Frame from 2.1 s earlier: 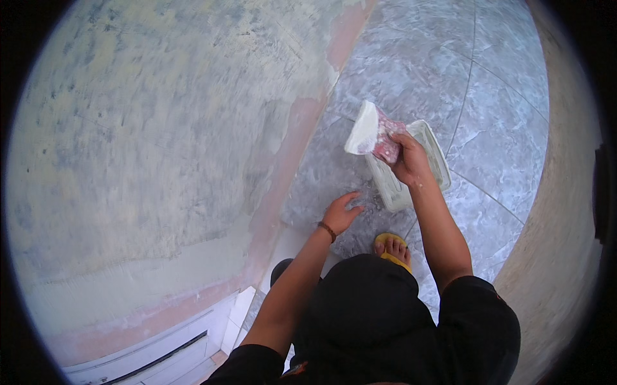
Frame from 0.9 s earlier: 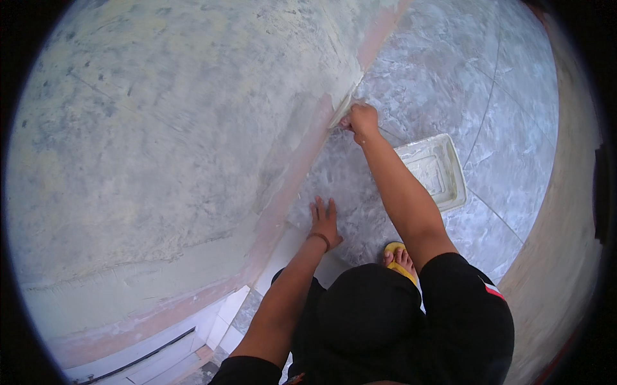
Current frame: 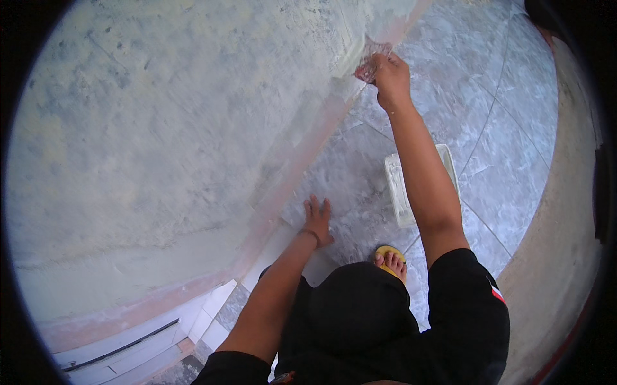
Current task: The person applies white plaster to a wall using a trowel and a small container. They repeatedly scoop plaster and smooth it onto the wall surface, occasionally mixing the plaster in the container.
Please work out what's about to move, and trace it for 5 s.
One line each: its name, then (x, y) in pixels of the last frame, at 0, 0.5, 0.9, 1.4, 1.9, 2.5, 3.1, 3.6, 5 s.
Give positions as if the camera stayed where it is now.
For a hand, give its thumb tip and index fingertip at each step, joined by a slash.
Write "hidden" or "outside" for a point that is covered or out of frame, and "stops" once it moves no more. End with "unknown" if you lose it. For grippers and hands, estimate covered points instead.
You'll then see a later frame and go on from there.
red plaster scraper: (366, 58) (344, 127) (318, 87) (331, 133) (352, 117) (310, 89) (324, 153) (312, 94) (437, 189)
left hand: (332, 241)/(325, 201) (333, 239)/(325, 199) (333, 239)/(326, 199) (330, 238)/(326, 198) (330, 239)/(324, 199) (330, 241)/(327, 201) (339, 247)/(330, 212) (343, 250)/(332, 216) (391, 206)/(379, 202)
right hand: (375, 57)/(368, 56) (354, 128)/(349, 121) (314, 87)/(317, 86) (336, 130)/(331, 130) (347, 129)/(347, 114) (309, 112)/(309, 99) (331, 152)/(326, 148) (323, 92)/(314, 96) (448, 207)/(446, 192)

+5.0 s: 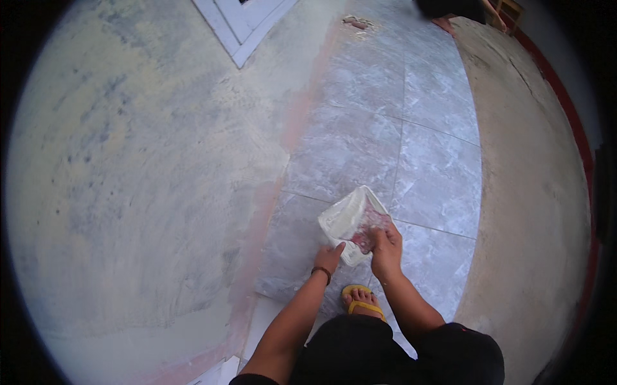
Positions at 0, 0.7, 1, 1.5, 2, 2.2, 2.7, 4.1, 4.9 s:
red plaster scraper: (359, 222) (402, 344) hidden hidden hidden hidden hidden hidden hidden
square white plastic container: (353, 225) (283, 381) hidden hidden hidden hidden hidden hidden hidden
left hand: (342, 249)/(332, 251) (279, 366)/(268, 346) outside unknown
right hand: (373, 231)/(368, 221) (414, 362)/(409, 346) unknown

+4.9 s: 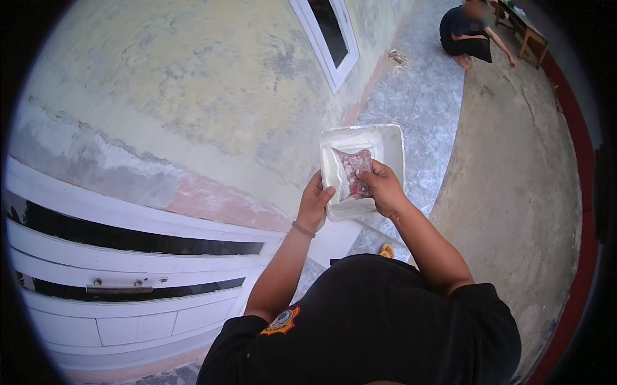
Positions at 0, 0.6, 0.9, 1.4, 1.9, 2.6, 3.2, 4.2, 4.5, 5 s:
red plaster scraper: (352, 170) (399, 151) (407, 111) (386, 57) (370, 73) (353, 102) (346, 89) (350, 81) (353, 93) (348, 90)
square white plastic container: (362, 169) (375, 156) (380, 115) (357, 74) (352, 97) (357, 112) stops
left hand: (332, 188)/(332, 169) (343, 171)/(352, 169) (357, 134)/(365, 135) (340, 99)/(346, 100) (345, 122)/(346, 124) (355, 131)/(355, 134) (354, 141)/(346, 135) stops
right hand: (357, 173)/(351, 168) (412, 150)/(405, 144) (419, 110)/(412, 107) (392, 54)/(387, 56) (375, 71)/(371, 72) (357, 100)/(356, 102) (345, 83)/(345, 86) (352, 77)/(350, 79) (358, 90)/(356, 92) (352, 87)/(350, 89)

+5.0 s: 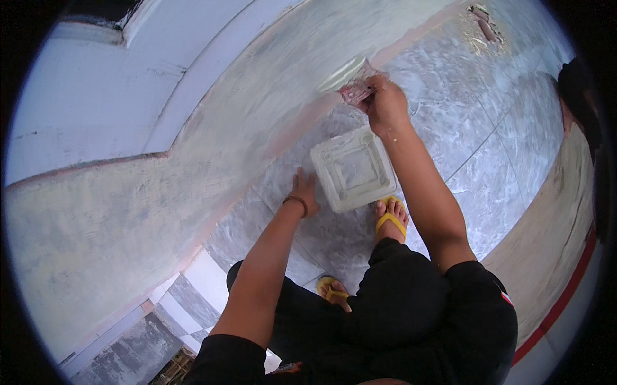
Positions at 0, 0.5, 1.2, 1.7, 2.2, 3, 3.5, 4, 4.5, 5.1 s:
red plaster scraper: (352, 82) (335, 102) (352, 107) (296, 132) (329, 135) (318, 152) (335, 120) (307, 115) (315, 127) (316, 133)
square white plastic container: (353, 168) (353, 168) (353, 168) (353, 168) (353, 168) (353, 168) (359, 164) (310, 210) stops
left hand: (312, 207)/(311, 173) (313, 206)/(311, 172) (315, 206)/(313, 172) (316, 204)/(317, 173) (317, 202)/(314, 174) (322, 165)/(325, 166) (331, 188)/(323, 183) (270, 210)/(269, 206) stops
right hand: (368, 81)/(361, 80) (346, 93)/(339, 95) (363, 109)/(356, 106) (300, 157)/(303, 123) (339, 147)/(334, 137) (347, 166)/(334, 154) (348, 127)/(347, 122) (316, 119)/(312, 114) (324, 132)/(322, 128) (327, 141)/(324, 137)

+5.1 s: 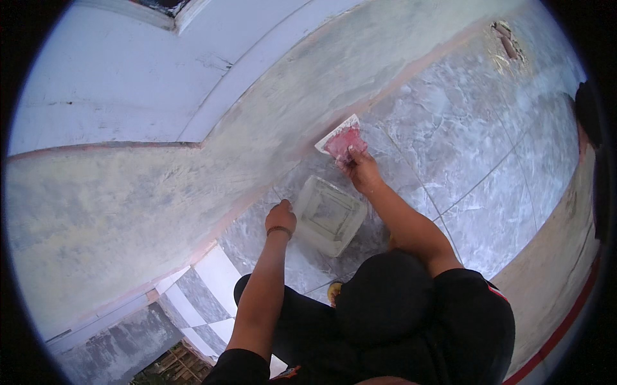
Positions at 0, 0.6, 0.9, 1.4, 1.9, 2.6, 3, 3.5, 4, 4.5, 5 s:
red plaster scraper: (341, 141) (397, 156) (425, 171) (441, 164) (473, 163) (461, 158) (436, 167) (456, 145) (432, 175) (426, 159) (419, 164)
square white plastic container: (328, 216) (368, 165) (399, 161) (434, 165) (449, 170) (444, 171) (443, 167) (442, 170) (440, 173) (438, 193) (439, 184)
left hand: (289, 213)/(287, 209) (333, 182)/(333, 180) (367, 180)/(359, 164) (396, 192)/(384, 148) (405, 194)/(385, 148) (412, 205)/(397, 160) (409, 203)/(394, 158) (407, 203)/(394, 157) (398, 197)/(389, 155) (391, 197)/(389, 155) (389, 192)/(388, 154)
right hand: (351, 149)/(348, 145) (418, 174)/(412, 160) (441, 192)/(435, 177) (446, 190)/(445, 173) (471, 182)/(491, 158) (461, 179)/(465, 165) (438, 185)/(441, 175) (459, 169)/(464, 146) (436, 186)/(427, 165) (445, 177)/(434, 159) (430, 186)/(420, 170)

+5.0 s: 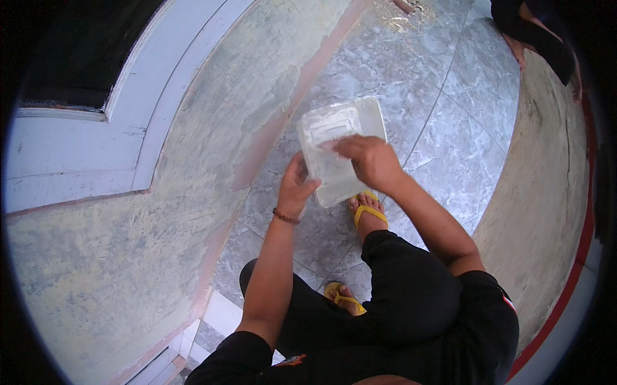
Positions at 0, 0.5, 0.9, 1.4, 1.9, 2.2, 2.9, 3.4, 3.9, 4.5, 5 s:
red plaster scraper: (335, 145) (338, 131) (335, 142) (334, 157) (335, 164) (362, 130) (330, 158) (342, 155) (375, 131) (354, 79) (302, 57)
square white plastic container: (343, 150) (345, 150) (345, 150) (330, 132) (330, 134) (324, 131) (323, 129) (323, 128) (336, 143) (382, 130) (382, 130)
left hand: (319, 180)/(309, 149) (319, 179)/(312, 147) (313, 182)/(310, 151) (311, 175)/(298, 142) (313, 172)/(297, 139) (316, 171)/(293, 139) (315, 175)/(290, 141) (312, 171)/(289, 141) (319, 161)/(324, 157) (324, 183)/(314, 145) (324, 189)/(316, 151)
right hand: (354, 159)/(337, 150) (349, 143)/(336, 136) (339, 163)/(331, 156) (348, 171)/(333, 164) (362, 162)/(344, 156) (375, 144)/(369, 131) (345, 180)/(337, 165) (350, 171)/(344, 158) (386, 143)/(378, 132) (360, 84)/(355, 80) (298, 68)/(301, 60)

